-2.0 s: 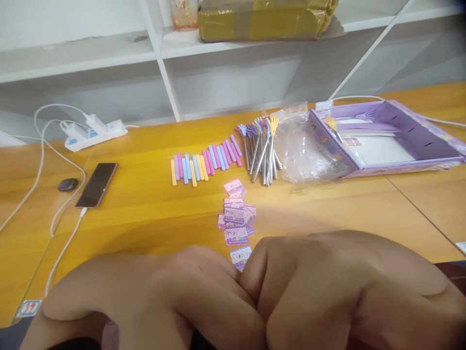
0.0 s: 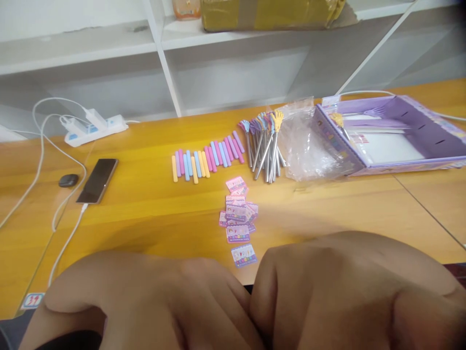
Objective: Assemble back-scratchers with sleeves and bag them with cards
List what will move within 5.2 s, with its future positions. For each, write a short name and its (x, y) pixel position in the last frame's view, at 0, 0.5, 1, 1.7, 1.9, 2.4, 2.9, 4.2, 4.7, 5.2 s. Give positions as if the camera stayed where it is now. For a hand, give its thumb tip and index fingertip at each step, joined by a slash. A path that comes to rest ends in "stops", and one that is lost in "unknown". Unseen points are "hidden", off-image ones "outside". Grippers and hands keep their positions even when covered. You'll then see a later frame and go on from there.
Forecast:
yellow-headed telescopic back-scratcher: (275, 144) (275, 144) (275, 144) (275, 144) (272, 142) (279, 137) (297, 118) (264, 118) (249, 110) (229, 115)
yellow handle sleeve: (175, 168) (175, 168) (175, 168) (168, 170) (166, 170) (165, 169) hidden (189, 155) (170, 150) (158, 150)

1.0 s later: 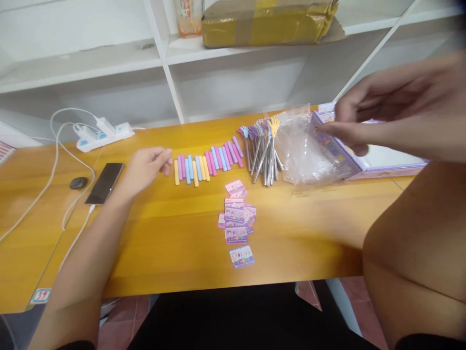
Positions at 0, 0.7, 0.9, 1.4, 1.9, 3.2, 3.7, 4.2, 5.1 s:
yellow-headed telescopic back-scratcher: (272, 149) (272, 149) (270, 147) (276, 143) (290, 125) (258, 125) (244, 118) (226, 123) (229, 133)
yellow handle sleeve: (176, 172) (171, 174) (169, 174) (168, 173) hidden (190, 159) (173, 155) (161, 154) (160, 163)
left hand: (169, 149)/(167, 162) (174, 170)/(168, 175) (172, 170)/(168, 175) (170, 169)/(167, 174) unknown

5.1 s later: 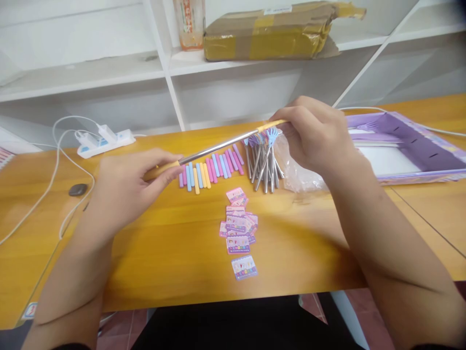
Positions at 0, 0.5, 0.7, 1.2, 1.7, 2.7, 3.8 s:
yellow-headed telescopic back-scratcher: (232, 142) (230, 144) (230, 145) (220, 152) (215, 158) (214, 162) (222, 183)
yellow handle sleeve: (162, 170) (161, 172) (161, 172) (165, 173) (170, 174) (177, 176) (183, 189)
left hand: (178, 168)/(178, 166) (176, 170)/(178, 168) (176, 171)/(178, 168) (178, 172)/(179, 169) (182, 174)/(183, 172) (189, 174)/(190, 173) (211, 191)/(201, 189)
right hand: (276, 129)/(269, 129) (270, 131)/(265, 132) (270, 132)/(262, 131) (268, 137)/(252, 139) (258, 149)/(248, 151) (250, 157)/(240, 160) (244, 177)/(245, 184)

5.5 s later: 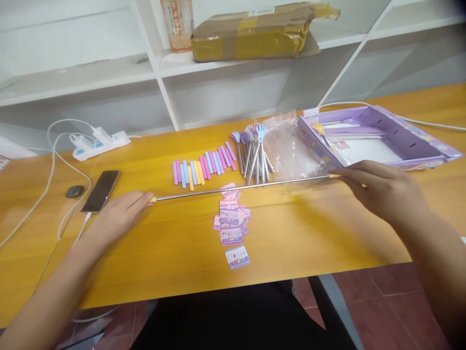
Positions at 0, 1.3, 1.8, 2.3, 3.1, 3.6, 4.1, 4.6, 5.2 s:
yellow-headed telescopic back-scratcher: (246, 188) (220, 186) (245, 184) (244, 184) (223, 170) (212, 182) (211, 186) (222, 181) (236, 186)
yellow handle sleeve: (140, 201) (164, 194) (125, 200) (125, 201) (158, 191) (184, 187) (182, 190) (150, 190) (134, 197)
left hand: (147, 203)/(152, 200) (171, 197)/(168, 199) (133, 202)/(127, 205) (132, 202)/(130, 206) (169, 190)/(166, 198) (199, 187)/(192, 190) (194, 191)/(188, 193) (161, 193)/(157, 193) (146, 199)/(142, 201)
right hand: (334, 174)/(330, 173) (270, 178)/(262, 181) (356, 171)/(354, 174) (350, 171)/(341, 168) (291, 150)/(272, 152) (234, 179)/(230, 182) (236, 181)/(233, 187) (288, 174)/(280, 177) (332, 176)/(318, 179)

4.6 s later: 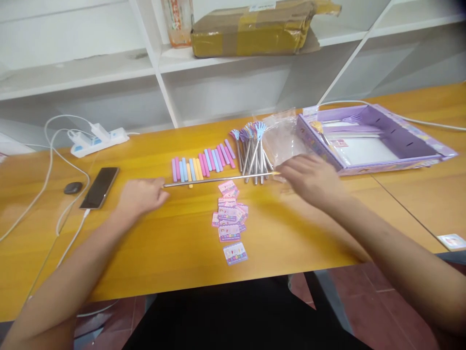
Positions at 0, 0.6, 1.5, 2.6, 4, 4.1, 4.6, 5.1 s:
yellow-headed telescopic back-scratcher: (221, 179) (234, 184) (241, 189) (209, 185) (220, 170) (221, 170) (219, 170) (231, 170)
yellow handle sleeve: (149, 188) (133, 194) (131, 195) (181, 187) (200, 186) (200, 186) (201, 185) (210, 185)
clear plastic bag: hidden hidden hidden hidden hidden (293, 156) (299, 121) (235, 155)
left hand: (159, 191)/(156, 190) (144, 196)/(141, 199) (141, 198)/(136, 201) (194, 188)/(188, 188) (205, 186)/(204, 180) stops
right hand: (286, 171)/(277, 174) (329, 174)/(315, 177) (349, 185)/(340, 184) (235, 185)/(227, 187) (280, 150)/(294, 155) (276, 152)/(292, 156) (306, 133)/(306, 133) (241, 164)/(241, 167)

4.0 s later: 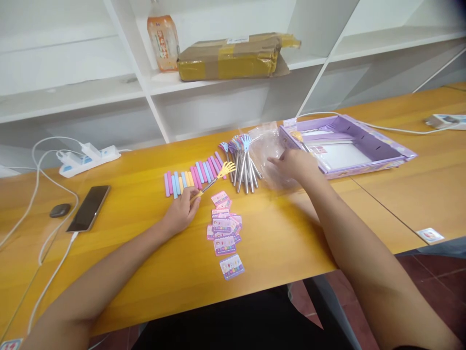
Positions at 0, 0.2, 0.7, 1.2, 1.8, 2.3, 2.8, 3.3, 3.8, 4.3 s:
yellow-headed telescopic back-scratcher: (213, 182) (213, 182) (212, 182) (222, 182) (237, 173) (211, 201) (212, 199) (184, 179) (184, 184) (181, 182)
yellow handle sleeve: (194, 198) (194, 199) (194, 198) (203, 198) (217, 197) (235, 211) (236, 209) (212, 191) (209, 202) (206, 199)
clear plastic bag: hidden (281, 164) (282, 133) (225, 167) (218, 168) (141, 157) (151, 162) (154, 167) (158, 168) (150, 164)
right hand: (268, 159)/(281, 163) (264, 162)/(280, 165) (289, 143)/(289, 143) (231, 176)/(232, 179) (226, 181)/(224, 182) (218, 206)/(212, 212) (218, 204)/(212, 206) (221, 204)/(212, 193) (219, 223)/(217, 208) (215, 217)/(219, 216)

